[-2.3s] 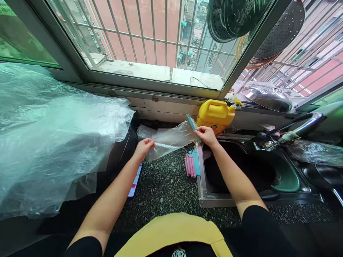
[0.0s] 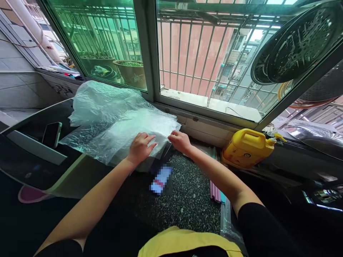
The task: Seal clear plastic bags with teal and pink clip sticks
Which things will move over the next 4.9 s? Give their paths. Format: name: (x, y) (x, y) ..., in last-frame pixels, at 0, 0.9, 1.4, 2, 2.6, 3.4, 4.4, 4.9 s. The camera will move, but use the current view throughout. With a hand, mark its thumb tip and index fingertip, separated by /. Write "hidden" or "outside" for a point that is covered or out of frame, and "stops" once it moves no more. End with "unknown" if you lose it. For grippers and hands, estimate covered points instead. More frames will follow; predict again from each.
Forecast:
clear plastic bag: (155, 131) (155, 127) (154, 127) (195, 139) (236, 195) (211, 201) (211, 171) (244, 179)
left hand: (154, 142)/(155, 137) (150, 139)/(153, 132) (150, 139)/(148, 129) (172, 147)/(175, 145) (204, 199)/(208, 200) (219, 188)/(212, 187) (195, 161)/(194, 164) (176, 179)/(178, 174)
right hand: (169, 138)/(168, 140) (169, 131)/(167, 130) (168, 126)/(166, 129) (233, 148)/(231, 154) (244, 211)/(245, 222) (206, 212)/(207, 207) (242, 156)/(240, 158) (272, 170)/(272, 171)

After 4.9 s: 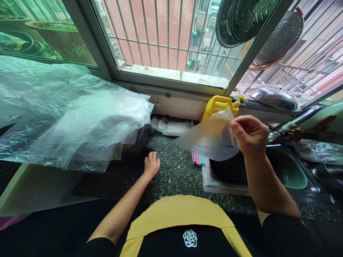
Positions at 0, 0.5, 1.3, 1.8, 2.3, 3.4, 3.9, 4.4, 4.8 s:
clear plastic bag: (210, 138) (229, 139) (200, 142) (200, 142) (197, 155) (204, 171) (191, 163) (192, 161) (203, 159)
left hand: (158, 158)/(159, 154) (191, 137)/(191, 138) (173, 136)/(169, 138) (165, 139)/(161, 141) (186, 161)/(188, 158) (199, 151)/(204, 140) (181, 135)/(180, 135) (170, 130)/(170, 132) (172, 135)/(172, 138)
right hand: (230, 123)/(231, 124) (263, 120)/(262, 121) (237, 129)/(236, 131) (240, 138)/(238, 139) (200, 176)/(202, 167) (201, 159)/(203, 164) (201, 168)/(202, 165) (213, 172)/(217, 177) (229, 156)/(234, 162)

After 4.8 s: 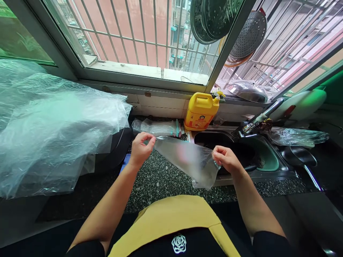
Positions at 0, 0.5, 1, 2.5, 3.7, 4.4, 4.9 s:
clear plastic bag: (188, 158) (183, 156) (177, 152) (171, 166) (176, 178) (172, 170) (163, 166)
left hand: (154, 137)/(154, 140) (164, 152)/(161, 158) (177, 162)/(178, 161) (153, 157)/(156, 158) (176, 157)/(173, 151) (153, 154)/(155, 156) (142, 163)/(145, 164)
right hand: (212, 152)/(217, 158) (200, 157)/(202, 161) (183, 156)/(184, 158) (189, 154)/(188, 151) (175, 155)/(177, 158) (187, 159)/(188, 163) (183, 154)/(182, 158)

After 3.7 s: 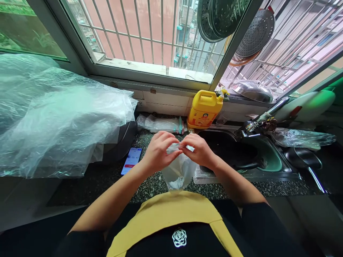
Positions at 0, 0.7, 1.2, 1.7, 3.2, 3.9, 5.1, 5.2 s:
clear plastic bag: (178, 168) (174, 162) (166, 158) (172, 176) (183, 148) (160, 149) (171, 147) (174, 149)
left hand: (179, 149)/(176, 144) (158, 145)/(159, 147) (148, 153)/(150, 153) (158, 191)/(163, 194) (170, 143)/(168, 149) (143, 136)/(141, 141) (151, 143)/(151, 143) (149, 152)/(147, 150)
right hand: (178, 147)/(180, 150) (189, 152)/(190, 157) (185, 148)/(184, 153) (176, 165)/(179, 169) (203, 137)/(203, 137) (178, 142)/(175, 142) (185, 140)/(186, 143) (185, 141)/(186, 145)

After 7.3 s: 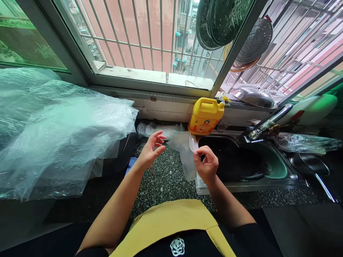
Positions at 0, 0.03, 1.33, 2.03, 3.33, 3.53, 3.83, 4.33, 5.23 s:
clear plastic bag: (183, 150) (183, 150) (194, 148) (172, 153) (168, 165) (168, 170) (169, 172) (175, 175) (169, 179)
left hand: (168, 145)/(165, 132) (167, 145)/(166, 133) (190, 150)/(192, 153) (153, 144)/(151, 145) (164, 158)/(168, 163) (166, 165)/(171, 168) (175, 172)/(172, 154) (168, 168)/(168, 171) (147, 192)/(150, 194)
right hand: (194, 153)/(194, 154) (195, 153)/(194, 154) (192, 151)/(192, 152) (193, 153)/(180, 160) (182, 156)/(175, 152) (174, 161)/(175, 163) (178, 164)/(179, 169) (188, 160)/(187, 156) (185, 160)/(183, 166)

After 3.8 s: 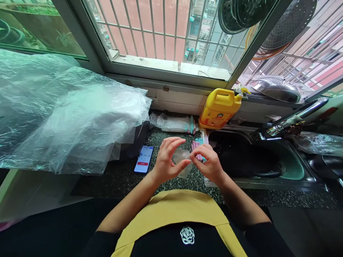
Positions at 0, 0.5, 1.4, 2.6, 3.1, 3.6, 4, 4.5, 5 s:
clear plastic bag: (182, 161) (189, 164) (182, 169) (169, 175) (164, 169) (167, 162) (171, 163) (172, 168) (174, 167)
left hand: (189, 161)/(186, 144) (183, 157)/(183, 160) (163, 177)/(167, 179) (143, 177)/(140, 179) (139, 161)/(137, 163) (144, 148)/(141, 148) (154, 146)/(150, 147) (172, 156)/(167, 155) (169, 161)/(170, 143)
right hand: (191, 155)/(192, 159) (202, 151)/(200, 147) (196, 152)/(193, 158) (191, 170)/(191, 175) (186, 168)/(186, 172) (191, 166)/(185, 169) (186, 180)/(186, 180) (183, 161)/(184, 153) (178, 158)/(182, 160)

